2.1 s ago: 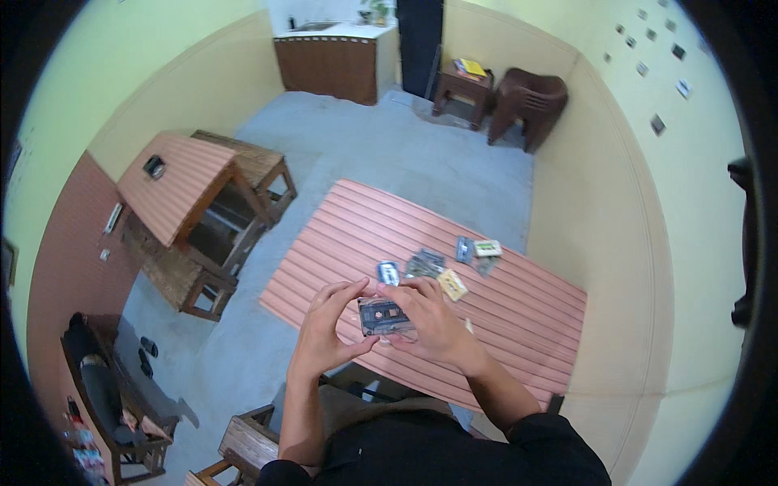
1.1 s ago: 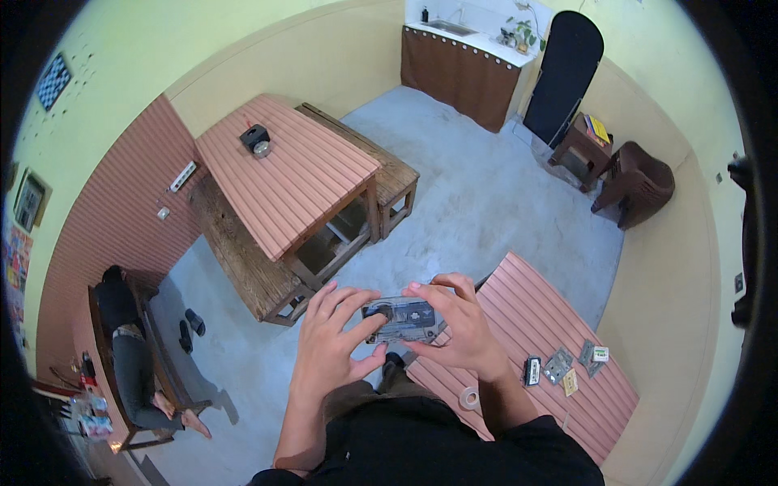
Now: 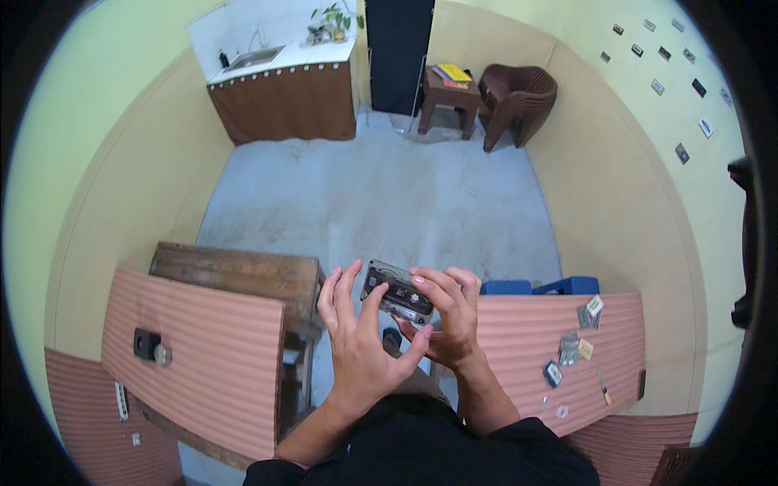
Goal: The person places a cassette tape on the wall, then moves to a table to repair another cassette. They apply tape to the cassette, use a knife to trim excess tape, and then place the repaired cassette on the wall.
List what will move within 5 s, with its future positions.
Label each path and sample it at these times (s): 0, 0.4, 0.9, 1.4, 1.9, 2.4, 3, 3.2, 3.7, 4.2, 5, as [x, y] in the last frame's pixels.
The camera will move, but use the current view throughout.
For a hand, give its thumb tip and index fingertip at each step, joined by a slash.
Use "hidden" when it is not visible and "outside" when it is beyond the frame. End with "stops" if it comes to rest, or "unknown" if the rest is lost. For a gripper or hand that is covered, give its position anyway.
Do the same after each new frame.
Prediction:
clear and gray cassette tape: [397, 293] [456, 167] [472, 85] [524, 72] [571, 73] [600, 84] [614, 89] [628, 99] [636, 104] stops
left hand: [419, 327]/[387, 292] [457, 198]/[439, 168] [471, 97]/[458, 87] [519, 78]/[518, 69] [569, 72]/[564, 71] [593, 84]/[596, 80] [609, 81]/[613, 87] [619, 90]/[625, 90] [627, 78]/[637, 93] [616, 95]/[635, 99] [613, 88]/[628, 96]
right hand: [399, 317]/[417, 275] [457, 194]/[478, 139] [471, 102]/[484, 74] [521, 83]/[537, 66] [567, 84]/[578, 74] [594, 90]/[604, 86] [610, 96]/[623, 92] [624, 110]/[633, 102] [630, 121]/[634, 115] [631, 114]/[647, 116] [632, 116]/[646, 127]

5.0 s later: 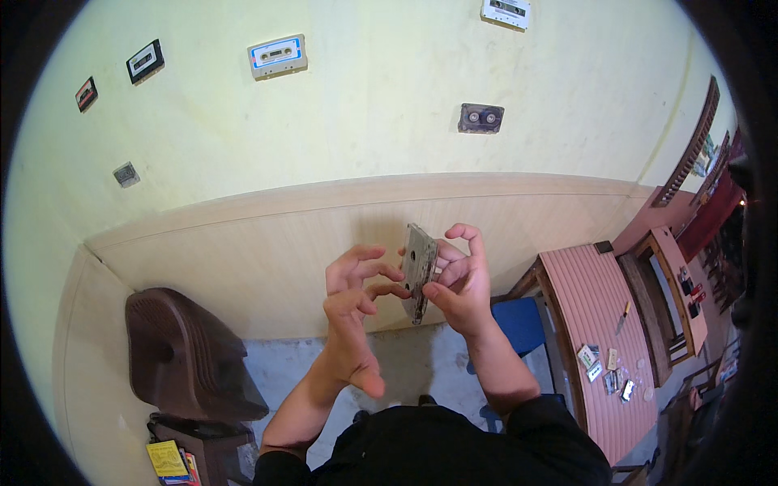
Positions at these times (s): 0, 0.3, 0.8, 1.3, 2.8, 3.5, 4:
clear and gray cassette tape: [418, 272] [408, 288] [412, 278] [407, 280] [354, 300] [323, 309] [347, 314]
left hand: [383, 410]/[369, 296] [323, 359]/[360, 266] [392, 391]/[369, 291] [410, 343]/[338, 263] [354, 341]/[304, 222] [281, 330]/[312, 233] [304, 320]/[334, 238]
right hand: [416, 287]/[446, 233] [404, 321]/[445, 261] [409, 284]/[431, 249] [434, 266]/[381, 264] [383, 379]/[401, 362] [392, 340]/[386, 322] [372, 346]/[340, 313]

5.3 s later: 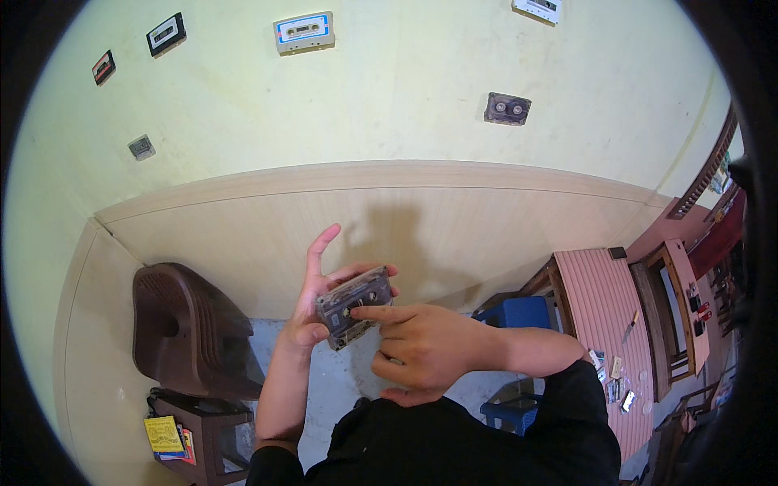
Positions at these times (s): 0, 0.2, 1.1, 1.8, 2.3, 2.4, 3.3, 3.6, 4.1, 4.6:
clear and gray cassette tape: [354, 306] [362, 315] [370, 310] [403, 299] [419, 297] [423, 307] [414, 299] [416, 283] [416, 281] [372, 302]
left hand: [325, 328]/[337, 224] [338, 328]/[349, 232] [363, 344]/[367, 274] [404, 339]/[384, 236] [421, 329]/[384, 239] [421, 338]/[407, 251] [395, 325]/[402, 255] [402, 301]/[351, 244] [377, 296]/[377, 281] [389, 298]/[385, 250]
right hand: [385, 386]/[403, 364] [389, 373]/[399, 355] [424, 334]/[409, 332] [427, 312]/[409, 272] [478, 279]/[444, 277] [476, 275]/[441, 281] [450, 281]/[433, 278] [444, 277]/[439, 271] [418, 300]/[436, 291] [379, 340]/[379, 332]

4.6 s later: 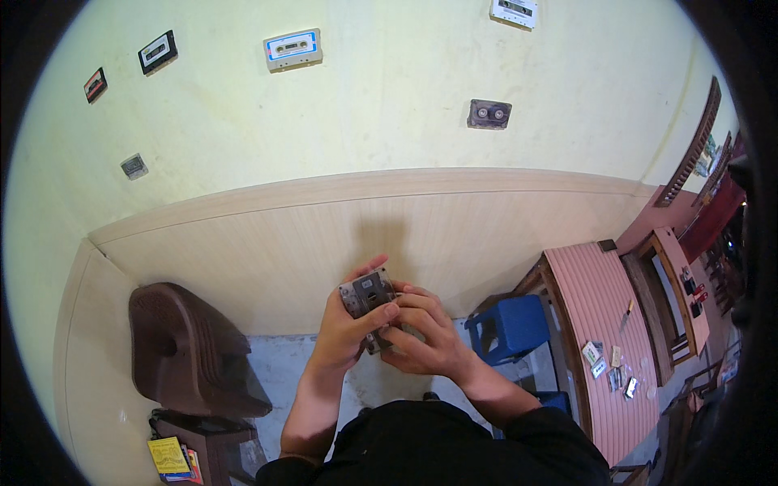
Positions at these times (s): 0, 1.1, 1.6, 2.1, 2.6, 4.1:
clear and gray cassette tape: [372, 306] [520, 281] [575, 230] [602, 96] outside outside
left hand: [389, 301]/[380, 256] [520, 293]/[507, 227] [554, 248]/[561, 185] [578, 102]/[601, 70] outside outside
right hand: [381, 344]/[381, 335] [512, 315]/[527, 278] [582, 249]/[589, 216] [606, 119]/[615, 85] [619, 15]/outside outside

